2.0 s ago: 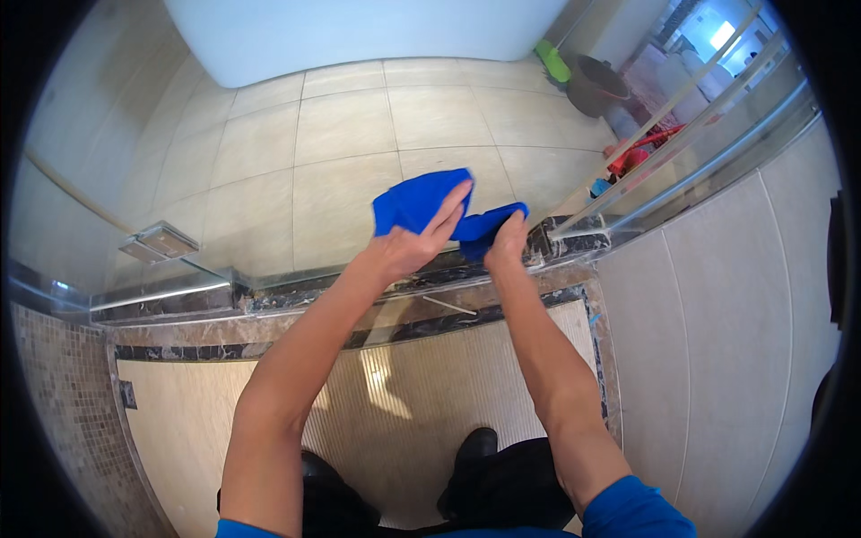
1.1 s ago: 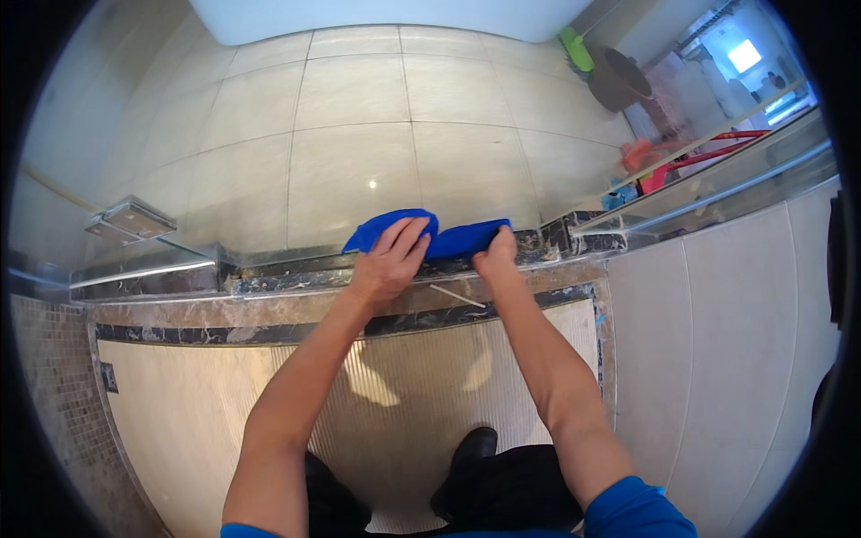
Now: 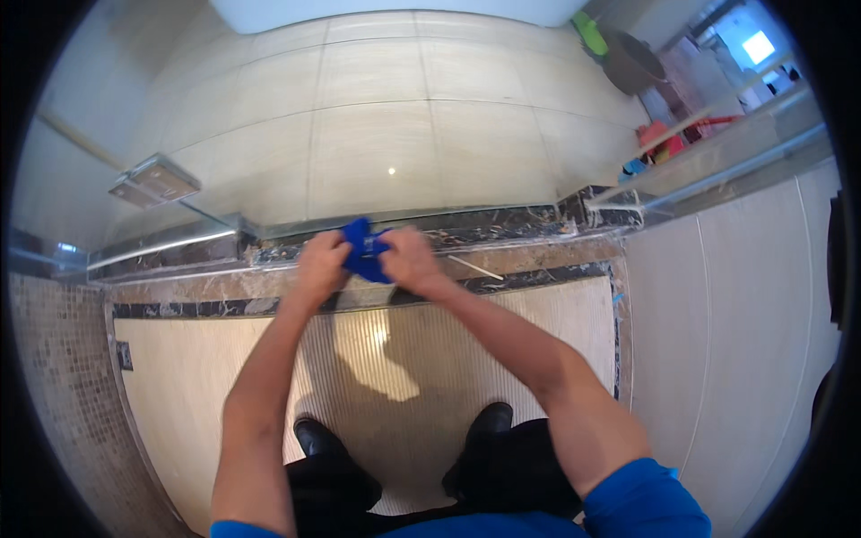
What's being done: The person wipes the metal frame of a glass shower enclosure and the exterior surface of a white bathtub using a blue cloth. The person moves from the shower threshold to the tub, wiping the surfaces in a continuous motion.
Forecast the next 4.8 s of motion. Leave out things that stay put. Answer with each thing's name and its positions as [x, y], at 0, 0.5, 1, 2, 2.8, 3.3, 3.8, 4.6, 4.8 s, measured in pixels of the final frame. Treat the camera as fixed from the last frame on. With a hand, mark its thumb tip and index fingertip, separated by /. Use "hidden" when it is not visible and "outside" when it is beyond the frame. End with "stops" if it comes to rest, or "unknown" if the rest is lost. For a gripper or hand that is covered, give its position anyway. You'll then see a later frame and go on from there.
blue cloth: [365, 250] [371, 266] [333, 275] [370, 248] [470, 232] [472, 235] [457, 232] [385, 284] [442, 285]
left hand: [343, 258]/[347, 250] [368, 244]/[376, 238] [288, 267]/[291, 256] [323, 249]/[325, 244] [436, 244]/[438, 234] [436, 240]/[436, 233] [420, 249]/[424, 241] [355, 297]/[360, 292] [420, 300]/[426, 295]
right hand: [391, 249]/[390, 240] [429, 261]/[429, 260] [387, 284]/[386, 271] [410, 236]/[408, 222] [522, 223]/[522, 217] [539, 218]/[544, 215] [525, 222]/[539, 228] [451, 275]/[444, 262] [507, 280]/[503, 269]

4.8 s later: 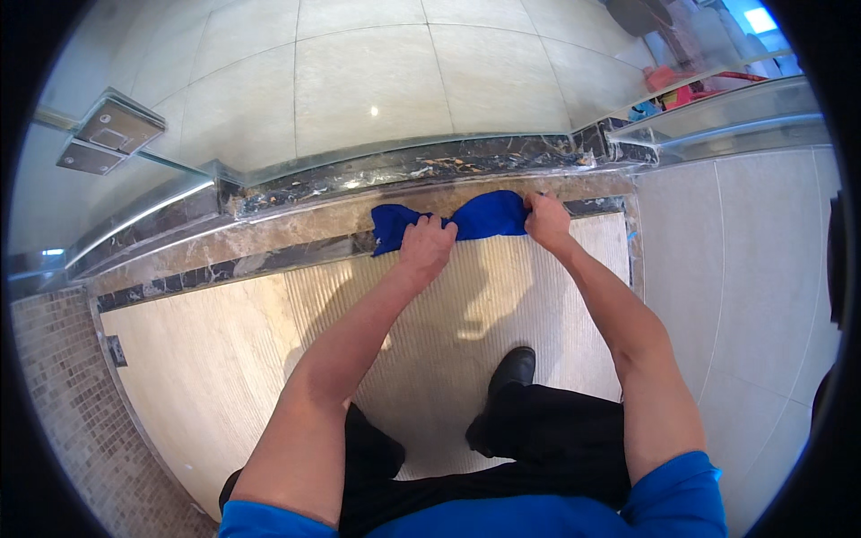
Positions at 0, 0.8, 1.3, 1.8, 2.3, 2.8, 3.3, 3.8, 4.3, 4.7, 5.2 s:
blue cloth: [457, 221] [433, 229] [454, 249] [447, 246] [428, 243] [454, 234] [506, 227] [478, 232] [554, 205] [520, 210] [583, 225]
left hand: [434, 238]/[441, 232] [407, 251]/[411, 246] [430, 253]/[435, 246] [408, 247]/[414, 239] [389, 250]/[393, 239] [433, 251]/[428, 234] [498, 250]/[499, 234] [470, 254]/[470, 237] [533, 224]/[535, 214] [505, 220]/[507, 207] [566, 230]/[574, 221]
right hand: [526, 215]/[521, 204] [503, 234]/[497, 224] [491, 265]/[484, 260] [481, 264]/[477, 253] [465, 263]/[460, 249] [500, 237]/[490, 225] [534, 213]/[531, 198] [488, 201]/[480, 199] [588, 206]/[589, 195] [543, 216]/[540, 208] [615, 249]/[614, 240]

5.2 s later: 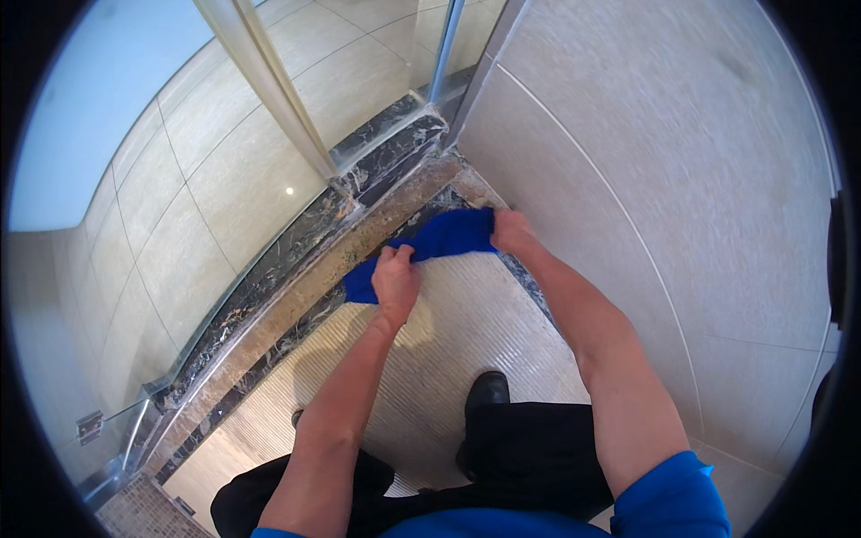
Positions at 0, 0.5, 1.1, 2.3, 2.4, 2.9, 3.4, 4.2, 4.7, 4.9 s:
blue cloth: [430, 242] [410, 234] [498, 299] [434, 215] [427, 216] [330, 228] [379, 197] [347, 164] [306, 76] [327, 137]
left hand: [406, 266]/[409, 252] [375, 274]/[367, 264] [472, 309]/[476, 304] [407, 252]/[404, 239] [398, 252]/[391, 243] [297, 252]/[294, 254] [336, 213]/[333, 216] [311, 156]/[307, 151] [277, 94]/[264, 86] [299, 130]/[287, 119]
right hand: [495, 234]/[491, 223] [466, 216]/[462, 204] [539, 293]/[539, 297] [490, 212]/[492, 200] [488, 194]/[489, 186] [346, 200]/[336, 196] [427, 145]/[430, 140] [380, 125]/[385, 125] [339, 59]/[347, 52] [356, 104]/[360, 103]

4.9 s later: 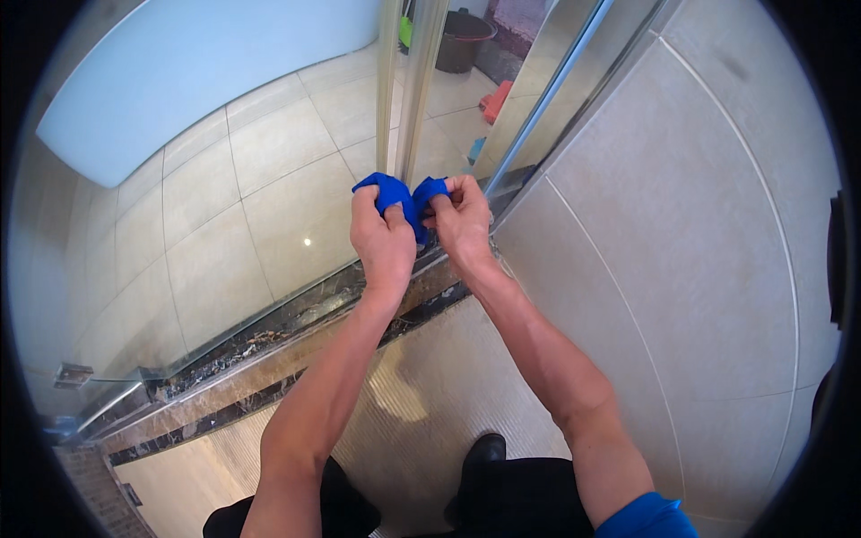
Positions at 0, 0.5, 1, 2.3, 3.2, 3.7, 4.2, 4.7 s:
blue cloth: [410, 206] [422, 178] [436, 158] [431, 161] hidden hidden hidden hidden
left hand: [393, 194]/[385, 182] [406, 167]/[387, 151] [408, 160]/[398, 138] [381, 136]/[367, 118] unknown
right hand: [437, 186]/[440, 185] [464, 169]/[468, 172] [491, 148]/[493, 150] [511, 140]/[507, 143] unknown

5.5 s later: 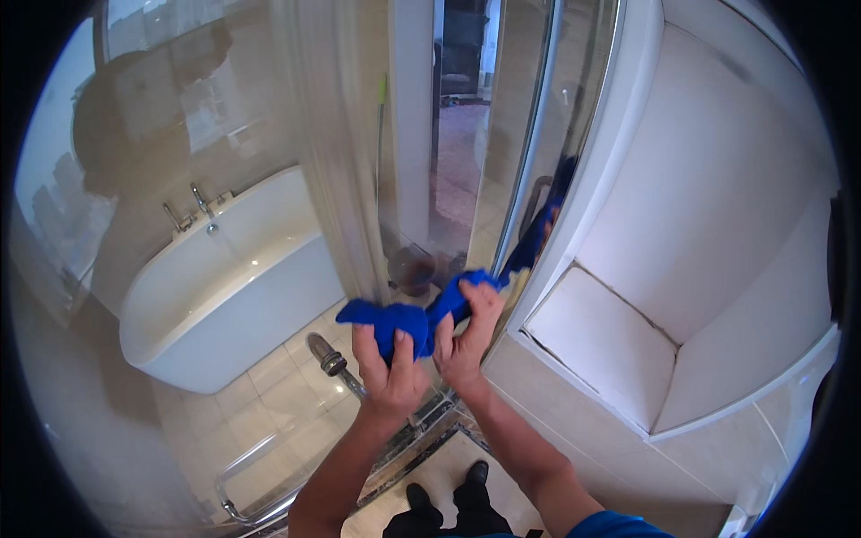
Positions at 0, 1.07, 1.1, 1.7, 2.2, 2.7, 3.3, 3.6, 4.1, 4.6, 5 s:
blue cloth: [424, 320] [413, 241] [409, 243] [403, 244] [428, 311] [419, 331] [437, 349] [495, 315] [483, 357] [393, 401] [374, 420]
glass shower door with chrome handle: [222, 309] [222, 309] [222, 309] [222, 309] [222, 309] [222, 309] [222, 309] [222, 309] [222, 309] [246, 365] [247, 365]
left hand: [405, 344]/[395, 325] [387, 273]/[382, 238] [390, 278]/[382, 245] [388, 285]/[389, 250] [385, 334]/[389, 313] [395, 347]/[397, 328] [404, 373]/[408, 352] [458, 336]/[465, 309] [454, 381]/[452, 361] [362, 415]/[355, 399] [352, 431]/[344, 418]
right hand: [444, 309]/[464, 284] [457, 203]/[477, 173] [446, 217]/[464, 188] [440, 226]/[453, 200] [487, 252]/[494, 238] [475, 305]/[481, 293] [485, 325]/[488, 314] [552, 283]/[557, 273] [516, 325]/[518, 316] [418, 375]/[421, 366] [395, 399]/[396, 391]

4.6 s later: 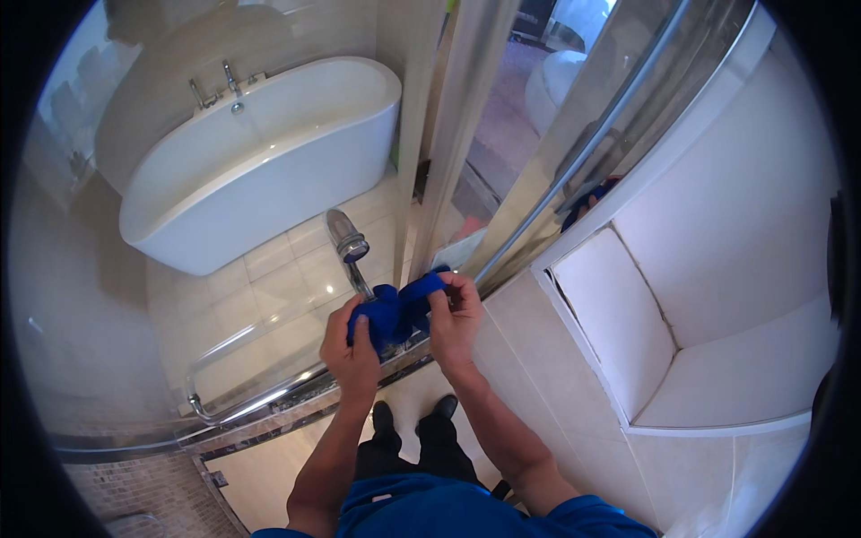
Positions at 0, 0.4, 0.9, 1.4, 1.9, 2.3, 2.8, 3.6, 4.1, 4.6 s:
blue cloth: [397, 309] [369, 326] [368, 350] [342, 360] [362, 354] [346, 359] [349, 357] [363, 337] [352, 362] [358, 347]
glass shower door with chrome handle: [242, 235] [244, 237] [227, 241] [252, 247] [253, 259] [246, 262] [243, 263] [247, 259] [249, 267] [239, 266]
left hand: [360, 317]/[356, 298] [343, 333]/[337, 317] [328, 379]/[319, 360] [298, 366]/[288, 356] [337, 391]/[333, 377] [289, 371]/[281, 360] [324, 380]/[318, 369] [347, 359]/[339, 349] [321, 386]/[316, 372] [332, 371]/[322, 359]
right hand: [432, 286]/[437, 277] [397, 308]/[400, 299] [415, 327]/[419, 317] [382, 327]/[383, 317] [385, 313]/[386, 305] [382, 313]/[383, 298] [376, 324]/[379, 302] [379, 314]/[385, 291] [385, 341]/[398, 322] [396, 311]/[406, 299]

